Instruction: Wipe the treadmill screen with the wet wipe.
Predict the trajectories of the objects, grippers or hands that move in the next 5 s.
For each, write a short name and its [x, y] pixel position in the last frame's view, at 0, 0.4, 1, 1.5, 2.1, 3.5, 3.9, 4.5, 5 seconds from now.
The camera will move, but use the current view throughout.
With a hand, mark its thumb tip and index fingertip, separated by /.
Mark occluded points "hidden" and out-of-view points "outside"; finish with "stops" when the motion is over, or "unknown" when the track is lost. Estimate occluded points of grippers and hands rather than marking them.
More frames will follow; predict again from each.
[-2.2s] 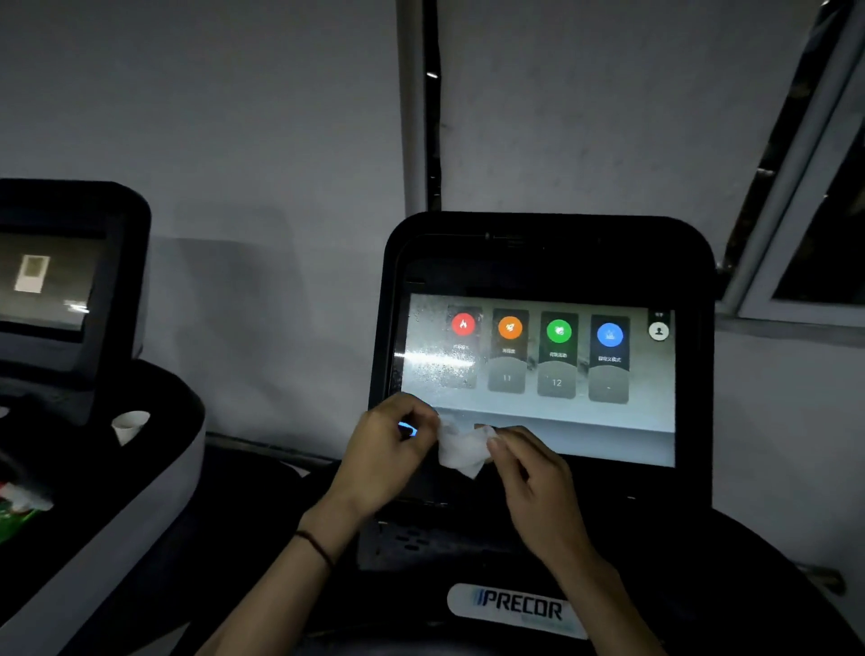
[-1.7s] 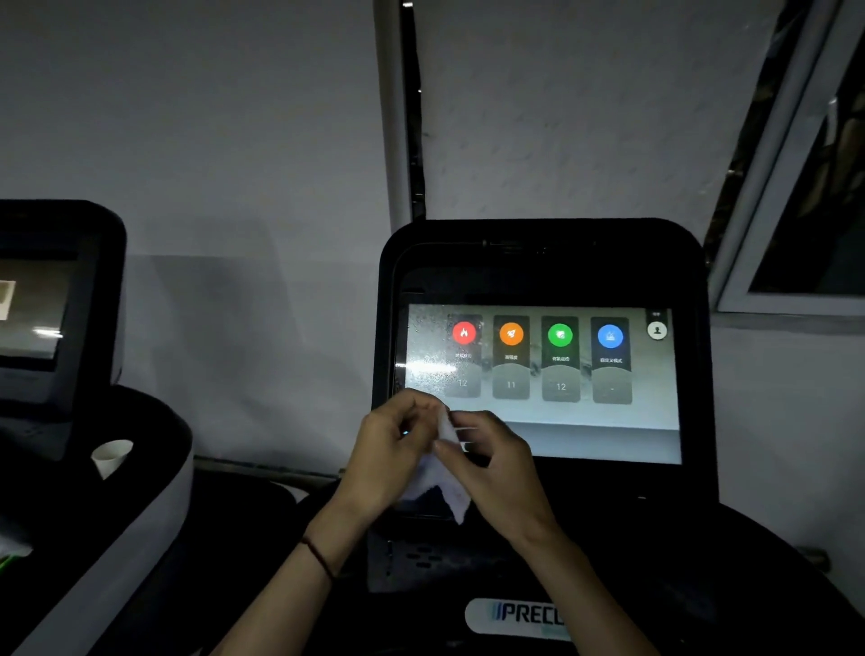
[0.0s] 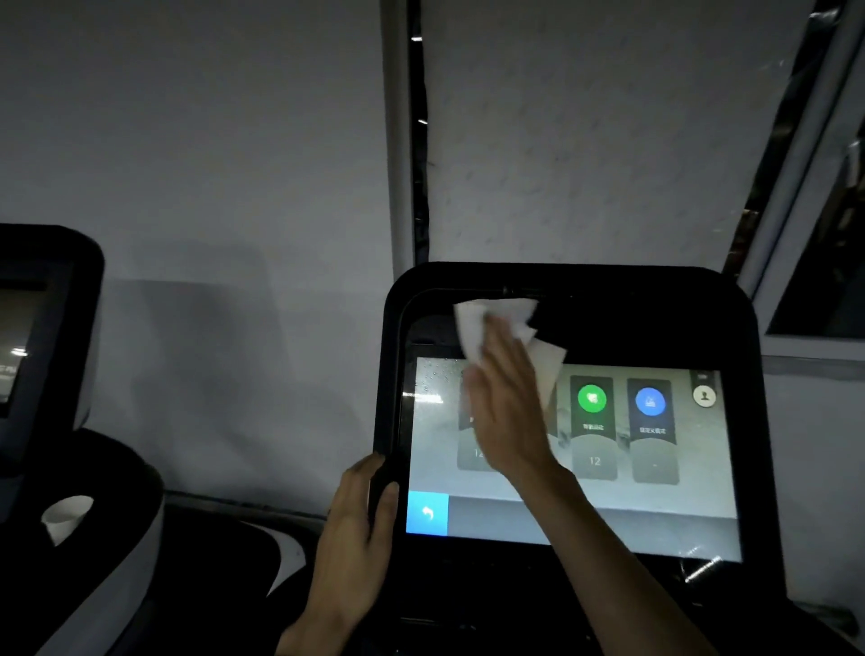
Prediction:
white wet wipe: [508, 352] [459, 370] [483, 383] [458, 390] [544, 404] [615, 404] [618, 400] [660, 410] [629, 408]
left hand: [392, 482]/[391, 450] [388, 467]/[375, 431] [410, 468]/[379, 429] [413, 469]/[382, 427] [420, 476]/[383, 430] [426, 477]/[386, 431] [422, 476]/[388, 430] [430, 476]/[387, 432] [433, 421]/[386, 380]
right hand: [471, 361]/[476, 322] [408, 387]/[422, 351] [436, 400]/[446, 353] [412, 406]/[421, 357] [483, 398]/[514, 360] [575, 391]/[616, 362] [575, 397]/[599, 356] [618, 396]/[648, 360] [591, 398]/[622, 360]

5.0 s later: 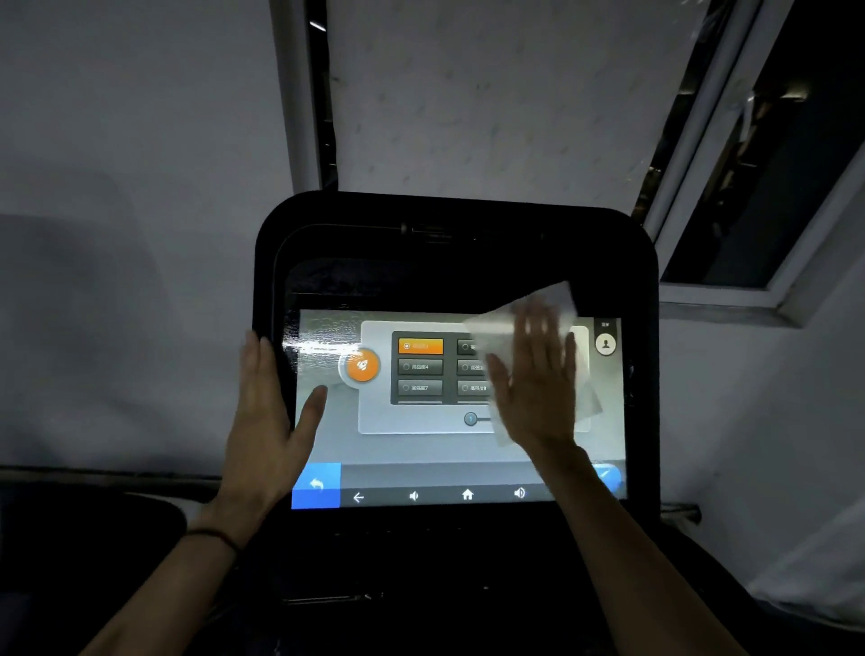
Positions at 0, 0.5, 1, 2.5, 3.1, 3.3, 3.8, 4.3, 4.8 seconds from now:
white wet wipe: [535, 360] [546, 367] [549, 399] [561, 436] [560, 390] [591, 388] [597, 401] [599, 419] [595, 442]
left hand: [319, 385]/[260, 339] [306, 357]/[262, 309] [296, 363]/[265, 317] [288, 370]/[269, 323] stops
right hand: [497, 351]/[530, 309] [504, 360]/[534, 313] [508, 386]/[537, 341] [524, 413]/[563, 375] [523, 385]/[556, 342] [557, 370]/[608, 338] [560, 388]/[607, 353] [561, 405]/[608, 371] [563, 422]/[610, 392]

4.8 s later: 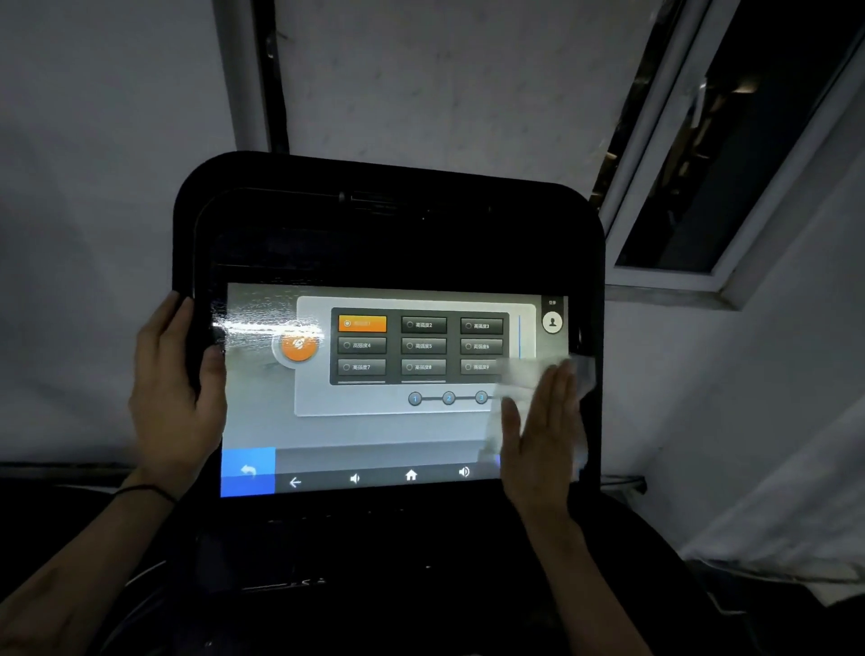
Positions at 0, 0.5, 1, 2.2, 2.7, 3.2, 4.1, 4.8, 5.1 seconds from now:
white wet wipe: [539, 419] [539, 453] [540, 487] [487, 472] [513, 475] [514, 486] [496, 475] [512, 435] [488, 416]
right hand: [508, 400]/[555, 370] [503, 441]/[551, 406] [506, 476]/[554, 447] [452, 458]/[497, 417] [480, 462]/[530, 426] [470, 483]/[519, 442] [454, 471]/[505, 429] [475, 422]/[525, 388] [449, 398]/[495, 358]

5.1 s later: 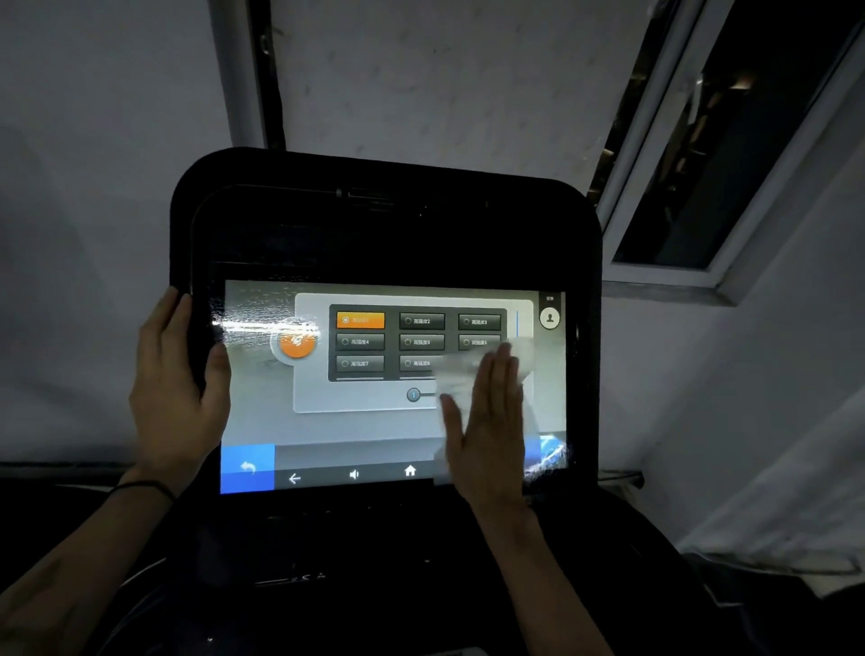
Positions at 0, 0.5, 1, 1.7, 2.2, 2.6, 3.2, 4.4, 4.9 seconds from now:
white wet wipe: [487, 411] [510, 401] [513, 428] [495, 400] [510, 390] [500, 378] [483, 403] [487, 402] [490, 354]
right hand: [448, 394]/[493, 354] [475, 386]/[522, 353] [474, 410]/[522, 377] [468, 374]/[514, 344] [479, 367]/[525, 340] [473, 357]/[518, 328] [445, 393]/[492, 356] [447, 383]/[499, 350] [449, 335]/[502, 304]

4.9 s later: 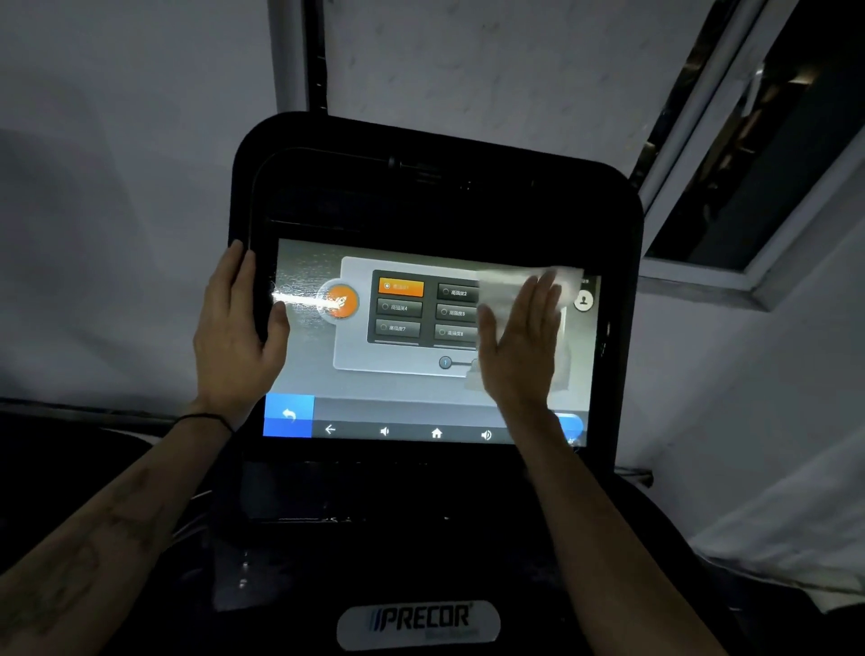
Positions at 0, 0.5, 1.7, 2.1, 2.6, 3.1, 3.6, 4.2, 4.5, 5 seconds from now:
white wet wipe: [522, 330] [534, 309] [485, 332] [476, 374] [463, 377] [490, 376] [456, 402] [481, 410] [474, 393] [466, 441]
right hand: [484, 308]/[537, 283] [502, 286]/[550, 260] [449, 312]/[506, 290] [433, 354]/[491, 325] [426, 367]/[473, 330] [454, 359]/[507, 332] [416, 396]/[469, 363] [444, 401]/[497, 371] [441, 387]/[491, 352] [427, 433]/[479, 401]

